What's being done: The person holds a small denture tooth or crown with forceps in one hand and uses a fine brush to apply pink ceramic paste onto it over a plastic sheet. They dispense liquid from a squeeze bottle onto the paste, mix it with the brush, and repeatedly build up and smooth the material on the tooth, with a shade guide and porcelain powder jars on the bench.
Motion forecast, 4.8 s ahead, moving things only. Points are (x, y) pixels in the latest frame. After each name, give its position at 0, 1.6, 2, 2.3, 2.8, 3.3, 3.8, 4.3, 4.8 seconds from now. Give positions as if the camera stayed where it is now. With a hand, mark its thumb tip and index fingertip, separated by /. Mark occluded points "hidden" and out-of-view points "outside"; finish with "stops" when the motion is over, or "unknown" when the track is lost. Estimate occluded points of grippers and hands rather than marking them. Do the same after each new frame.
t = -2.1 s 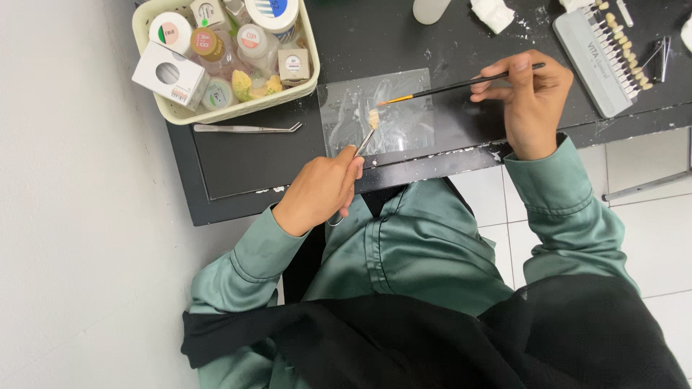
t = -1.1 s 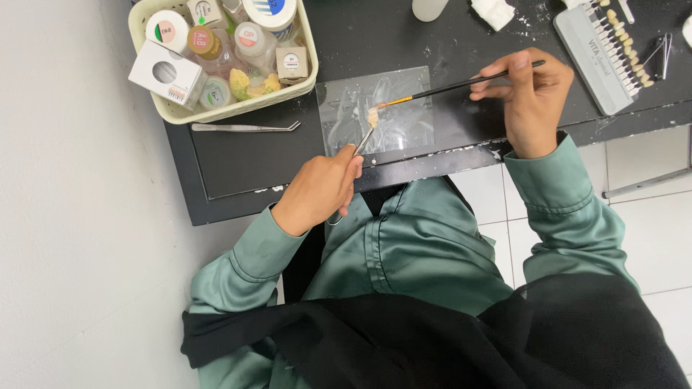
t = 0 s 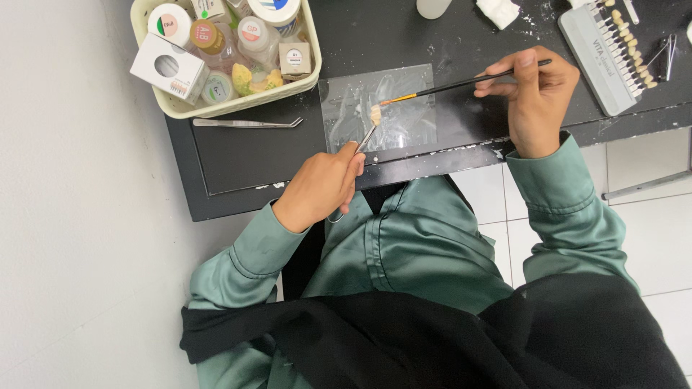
fine black brush with gold ferrule: (465, 82) (466, 85) (465, 87) (465, 87) (465, 86) (468, 89) (465, 93) stops

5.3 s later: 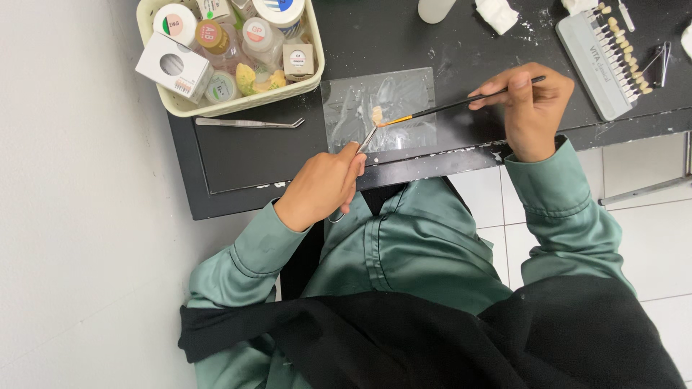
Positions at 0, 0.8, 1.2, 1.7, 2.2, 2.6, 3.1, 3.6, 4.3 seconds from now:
fine black brush with gold ferrule: (463, 102) (459, 99) (468, 90) (461, 72) (455, 87) (456, 101) (443, 101) (433, 96) (451, 95)
right hand: (521, 76)/(496, 92) (517, 78)/(492, 90) (536, 66)/(514, 77) (512, 53)/(491, 66) (502, 59)/(483, 77) (502, 63)/(482, 83) (486, 68)/(469, 83) (475, 74)/(459, 86) (499, 60)/(477, 83)

